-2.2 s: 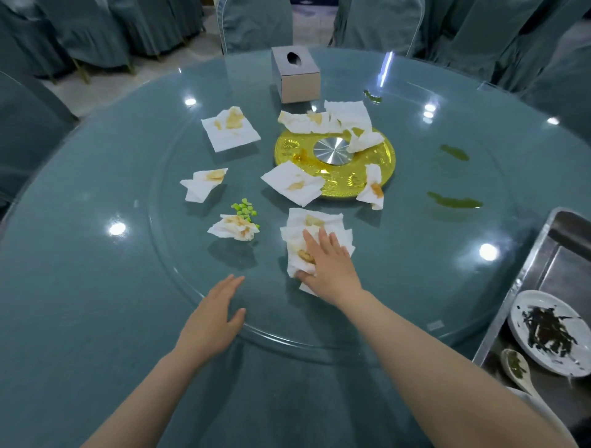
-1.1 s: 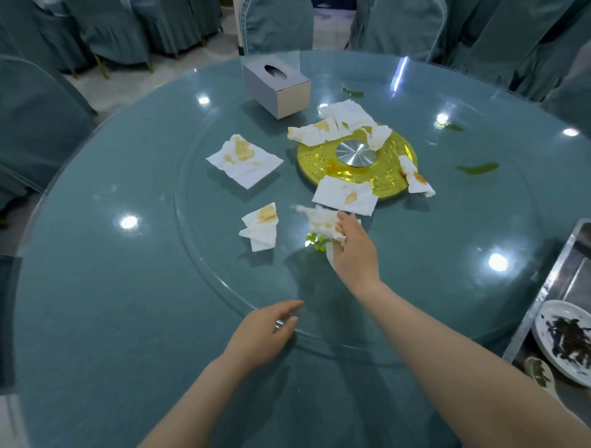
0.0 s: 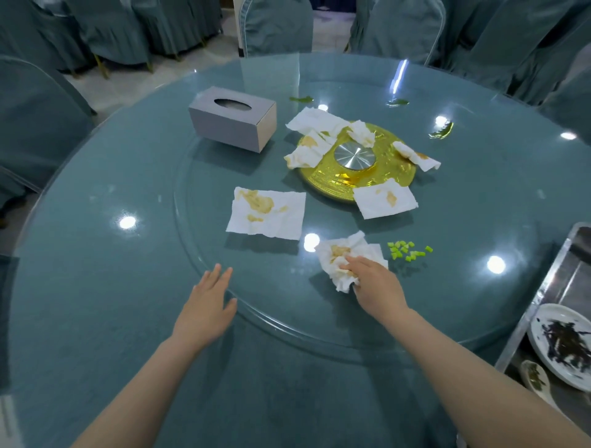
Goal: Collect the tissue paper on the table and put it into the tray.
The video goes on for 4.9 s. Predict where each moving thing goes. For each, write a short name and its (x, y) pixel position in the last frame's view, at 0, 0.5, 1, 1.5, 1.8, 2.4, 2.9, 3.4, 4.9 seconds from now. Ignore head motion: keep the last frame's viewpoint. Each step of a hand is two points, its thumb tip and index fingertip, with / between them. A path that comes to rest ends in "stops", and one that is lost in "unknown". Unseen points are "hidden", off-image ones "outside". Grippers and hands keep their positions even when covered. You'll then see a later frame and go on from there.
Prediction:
wad of stained tissues: (349, 259) (324, 235) (371, 241) (379, 236) (399, 235) (394, 170) (372, 149) (376, 177) (376, 189)
large square stained tissue: (267, 212) (292, 243) hidden hidden hidden hidden hidden hidden hidden
narrow tissue with orange stain: (416, 156) (416, 156) (416, 156) (416, 156) (416, 156) (416, 156) (416, 156) (416, 156) (415, 53)
long stained tissue: (310, 150) (310, 150) (310, 150) (310, 150) (310, 150) (310, 150) (310, 150) (432, 124) (426, 125)
flat white tissue: (316, 122) (316, 122) (316, 122) (316, 122) (316, 122) (316, 122) (316, 122) (411, 134) (406, 150)
small twisted tissue: (361, 133) (361, 133) (361, 133) (361, 133) (361, 133) (361, 133) (361, 133) (361, 133) (386, 144)
gray tissue box: (233, 118) (233, 118) (233, 118) (281, 229) (314, 248) (425, 78) stops
left hand: (233, 294)/(226, 263) (239, 296)/(233, 264) (229, 305)/(225, 273) (247, 267)/(231, 227) (293, 280)/(289, 253) (284, 238)/(272, 202) (261, 208)/(248, 184) (291, 210)/(288, 187) (298, 156)/(307, 150)
right hand: (361, 280)/(341, 259) (313, 257)/(318, 226) (384, 260)/(368, 247) (405, 261)/(389, 243) (425, 258)/(409, 243) (414, 195)/(406, 173) (384, 158)/(376, 147) (395, 181)/(384, 181) (382, 193)/(369, 172)

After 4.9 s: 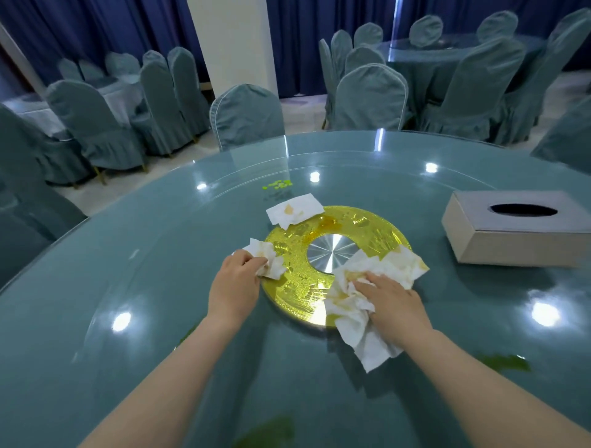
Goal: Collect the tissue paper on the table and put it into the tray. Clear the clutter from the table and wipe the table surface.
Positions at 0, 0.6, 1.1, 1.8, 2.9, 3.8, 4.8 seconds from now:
wad of stained tissues: (368, 297) (395, 270) (371, 297) (383, 290) outside outside outside
flat tissue with small stain: (295, 211) (295, 211) (259, 249) (255, 268) outside outside outside
narrow tissue with orange stain: (265, 258) (215, 287) (264, 280) (316, 300) hidden hidden hidden
long stained tissue: (404, 265) (391, 245) (401, 260) (448, 270) hidden hidden hidden
flat white tissue: (371, 344) (358, 305) (366, 355) (420, 341) hidden hidden hidden
left hand: (251, 274)/(264, 264) (275, 292)/(273, 285) (248, 288)/(252, 270) (238, 298)/(252, 289) outside outside/(502, 362) outside/(180, 425)
right hand: (376, 305)/(353, 275) (392, 280)/(370, 255) (362, 312)/(357, 280) (407, 322)/(387, 288) outside outside (400, 435)/(422, 386)

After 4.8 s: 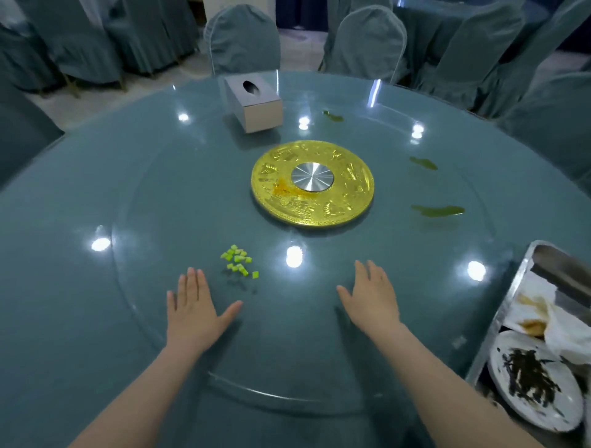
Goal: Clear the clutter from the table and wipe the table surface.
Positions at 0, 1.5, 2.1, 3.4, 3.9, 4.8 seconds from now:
green vegetable bits: (237, 260) (285, 260) hidden hidden hidden (258, 258)
left hand: (238, 299)/(193, 270) (266, 328)/(210, 281) (254, 325)/(203, 275) (261, 327)/(207, 278) stops
right hand: (340, 283)/(360, 261) (282, 251)/(286, 257) (243, 255)/(273, 270) (248, 232)/(267, 254) (213, 265)/(249, 258) (258, 241)/(258, 254)

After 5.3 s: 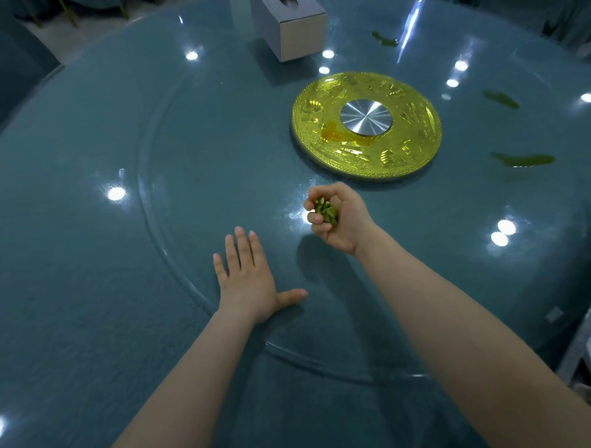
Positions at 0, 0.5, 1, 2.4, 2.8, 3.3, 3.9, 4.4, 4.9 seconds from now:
green vegetable bits: (325, 212) hidden hidden outside outside stops
left hand: (308, 289)/(246, 229) (307, 288)/(246, 230) (309, 288)/(247, 231) (380, 311)/(301, 267) (381, 312)/(309, 265) (362, 321)/(340, 275) (309, 301)/(285, 260) (306, 350)/(283, 304) (259, 417)/(178, 363)
right hand: (316, 190)/(315, 198) (285, 218)/(319, 216) (287, 222)/(321, 218) outside outside (405, 365)/(393, 307) (400, 346)/(389, 297) (387, 372)/(385, 332) (380, 385)/(400, 338)

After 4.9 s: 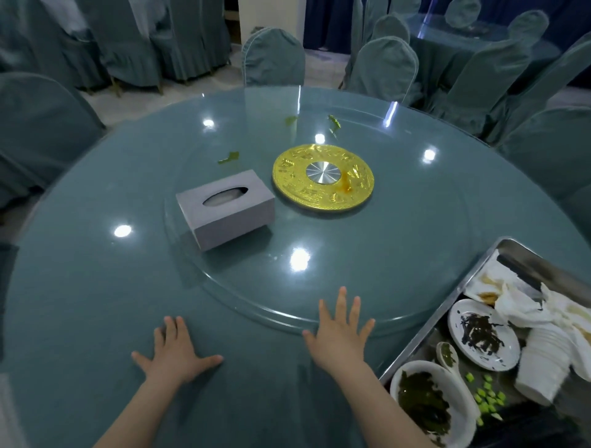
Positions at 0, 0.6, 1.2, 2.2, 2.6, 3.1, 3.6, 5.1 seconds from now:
gray tissue box: (226, 209) (226, 209) (320, 270) (375, 276) (356, 277) (339, 278) stops
right hand: (305, 327)/(324, 303) (284, 280)/(303, 244) (324, 314)/(322, 283) (388, 266)/(368, 263) (365, 271)/(359, 264) (353, 268)/(351, 267) (345, 264)/(334, 255) (344, 256)/(339, 248)

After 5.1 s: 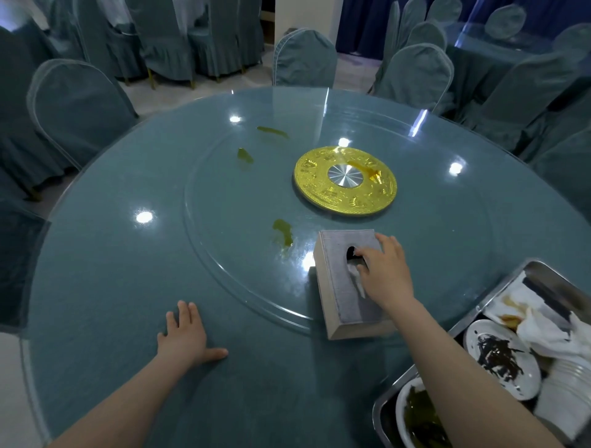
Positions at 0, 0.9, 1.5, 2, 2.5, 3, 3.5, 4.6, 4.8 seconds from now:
clean white tissue: (356, 277) (354, 262) (375, 279) (292, 316) (277, 278) (300, 299) (351, 275) (342, 250) (341, 268)
left hand: (229, 351)/(187, 302) (229, 352)/(187, 302) (229, 350)/(188, 302) (230, 350)/(188, 301) (211, 354)/(190, 299) (212, 313)/(199, 307) (255, 261)/(230, 230) (288, 294)/(284, 264) (299, 305)/(300, 277)
right hand: (360, 261)/(355, 253) (357, 252)/(355, 255) (383, 242)/(389, 251) (306, 282)/(300, 268) (289, 272)/(285, 248) (313, 302)/(306, 281) (341, 283)/(366, 271) (316, 266)/(334, 244) (317, 286)/(332, 261)

